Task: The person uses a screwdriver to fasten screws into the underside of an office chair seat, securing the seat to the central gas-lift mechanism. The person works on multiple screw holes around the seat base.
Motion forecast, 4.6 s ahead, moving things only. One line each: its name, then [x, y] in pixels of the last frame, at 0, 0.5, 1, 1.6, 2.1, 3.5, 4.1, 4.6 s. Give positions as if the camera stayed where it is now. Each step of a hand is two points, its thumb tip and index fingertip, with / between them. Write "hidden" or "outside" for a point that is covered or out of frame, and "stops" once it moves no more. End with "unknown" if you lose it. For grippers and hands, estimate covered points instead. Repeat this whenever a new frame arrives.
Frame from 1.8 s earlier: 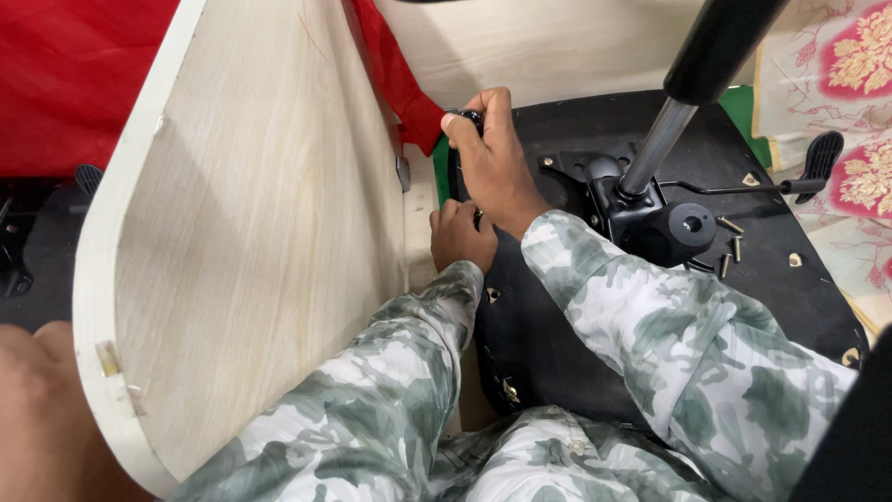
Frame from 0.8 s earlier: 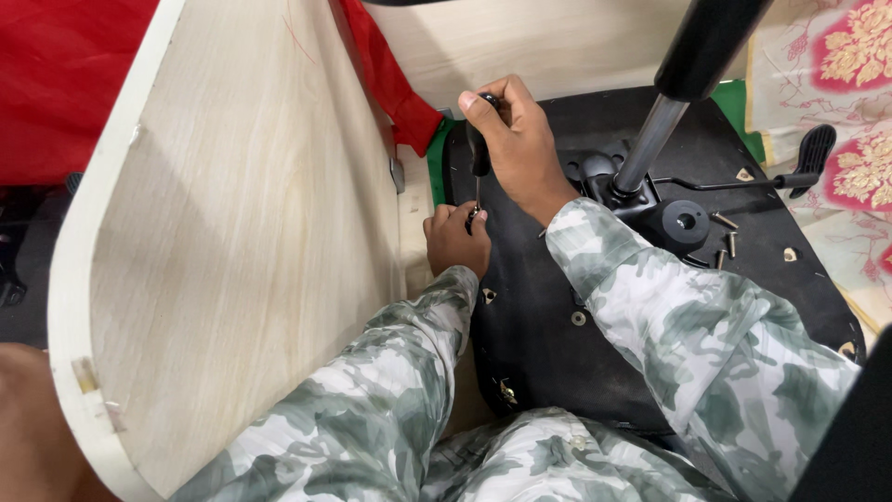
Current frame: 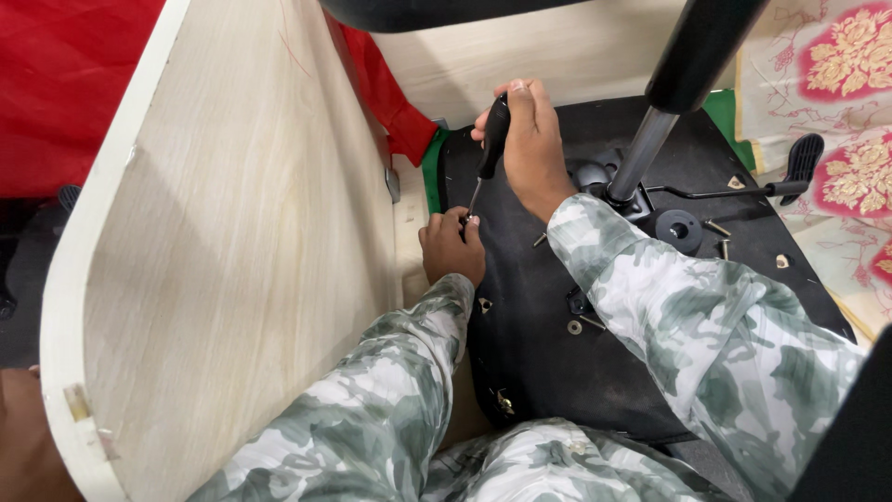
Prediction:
black-handled screwdriver: [489, 151] [447, 158] [470, 154] [464, 156] [470, 143] [471, 150] [463, 135] [464, 139]
right hand: [522, 80]/[495, 97] [424, 136]/[427, 143] [478, 99]/[463, 114] [458, 101]/[450, 107] [448, 111]/[455, 118] [462, 99]/[465, 100] [433, 116]/[440, 123] [462, 98]/[453, 115]

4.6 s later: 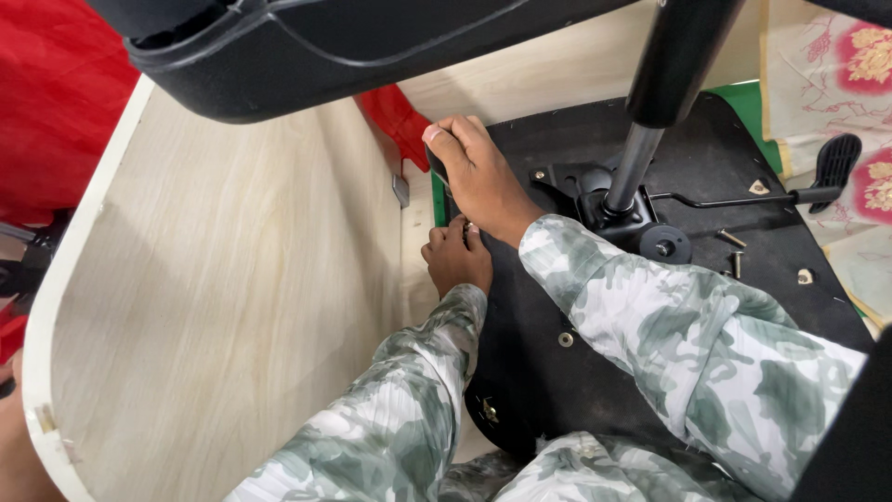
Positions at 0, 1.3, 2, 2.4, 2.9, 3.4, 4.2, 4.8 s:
right hand: [433, 131]/[431, 144] [428, 136]/[441, 143] [432, 133]/[434, 148] [425, 142]/[418, 146] [422, 120]/[418, 150] [432, 118]/[429, 143] [431, 119]/[452, 124] [466, 113]/[440, 141]

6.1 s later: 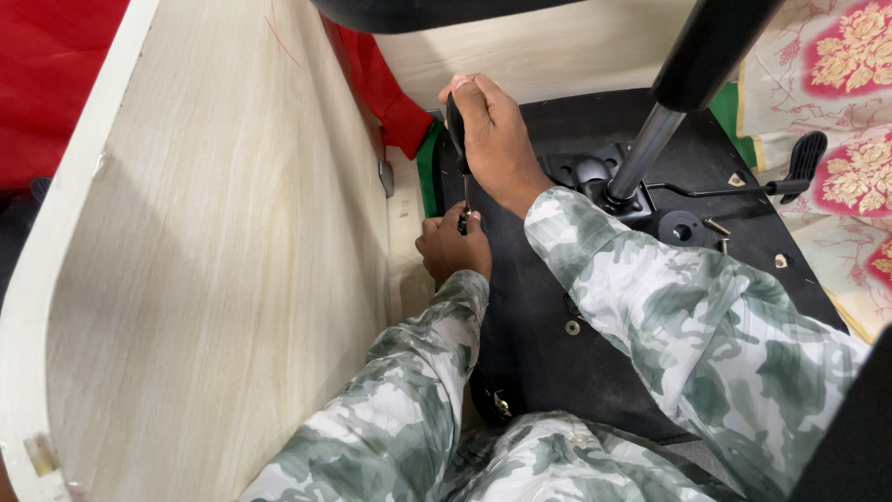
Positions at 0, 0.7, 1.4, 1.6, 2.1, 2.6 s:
right hand: [463, 84]/[445, 109] [441, 92]/[434, 112] [464, 84]/[443, 111] [440, 103]/[449, 110] [462, 102]/[441, 104] [437, 101]/[450, 110]

